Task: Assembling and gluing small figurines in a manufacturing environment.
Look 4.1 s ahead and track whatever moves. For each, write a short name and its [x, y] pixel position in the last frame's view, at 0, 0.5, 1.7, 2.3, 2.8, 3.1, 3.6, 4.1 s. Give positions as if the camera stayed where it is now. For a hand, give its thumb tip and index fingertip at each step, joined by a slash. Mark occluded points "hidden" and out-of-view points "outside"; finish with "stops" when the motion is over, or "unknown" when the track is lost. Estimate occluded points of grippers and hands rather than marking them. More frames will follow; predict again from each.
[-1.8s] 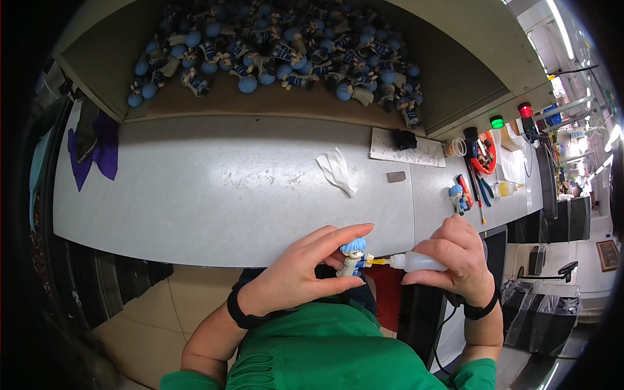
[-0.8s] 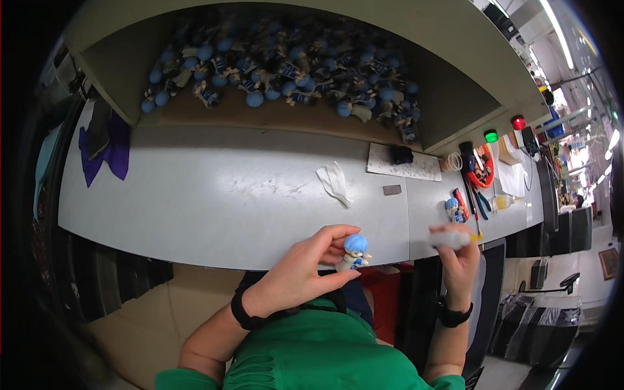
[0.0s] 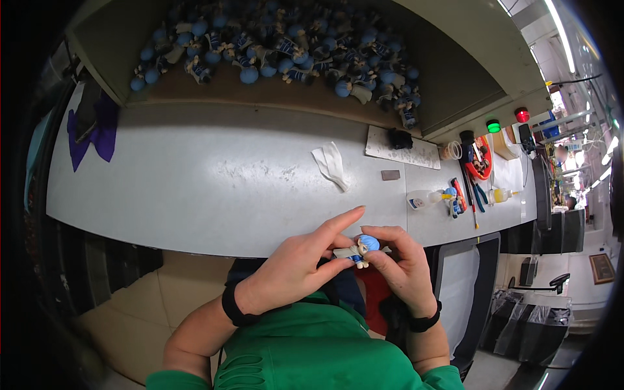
right hand: [365, 256]/[365, 229] [366, 257]/[367, 232] [366, 260]/[368, 236] [366, 256]/[367, 231] [379, 246]/[378, 217] [372, 249]/[372, 226] [359, 262]/[368, 224] [356, 258]/[366, 226]

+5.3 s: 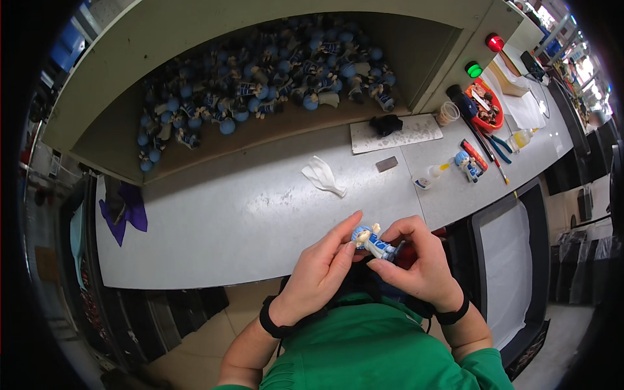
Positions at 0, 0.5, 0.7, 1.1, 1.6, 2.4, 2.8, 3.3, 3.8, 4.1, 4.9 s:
blue-haired figurine with white cape: [372, 244] [372, 246] [338, 248] [341, 240] [353, 251] [364, 253] [366, 252] [369, 251] [363, 239] [364, 246] [372, 249]
white glue bottle with yellow nozzle: [427, 177] [427, 177] [427, 177] [427, 177] [442, 181] [422, 238] [417, 236] [418, 234] [438, 192] [432, 185] [432, 185]
left hand: [352, 246]/[360, 217] [347, 239]/[362, 218] [327, 233]/[339, 213] [323, 229]/[336, 211] [337, 233]/[353, 221] [347, 233]/[367, 226] [351, 234]/[371, 227] [355, 235]/[374, 225] [349, 234]/[362, 213] [352, 243]/[361, 215] [360, 246]/[355, 228]
right hand: [371, 267]/[389, 236] [360, 278]/[382, 245] [407, 241]/[429, 217] [428, 193]/[459, 163] [434, 192]/[438, 180] [409, 256]/[426, 230] [406, 254]/[423, 228] [406, 252]/[424, 227] [432, 199]/[436, 183] [435, 214]/[459, 191] [368, 245]/[374, 222]

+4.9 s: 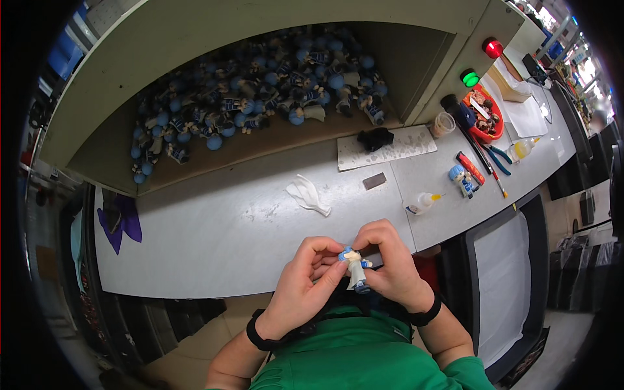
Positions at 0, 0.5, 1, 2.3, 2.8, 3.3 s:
blue-haired figurine with white cape: [356, 269] [356, 270] [356, 270] [342, 268] [341, 268] [347, 269]
left hand: [343, 265]/[339, 247] [345, 266]/[342, 250] [345, 267]/[340, 248] [332, 265]/[326, 248] stops

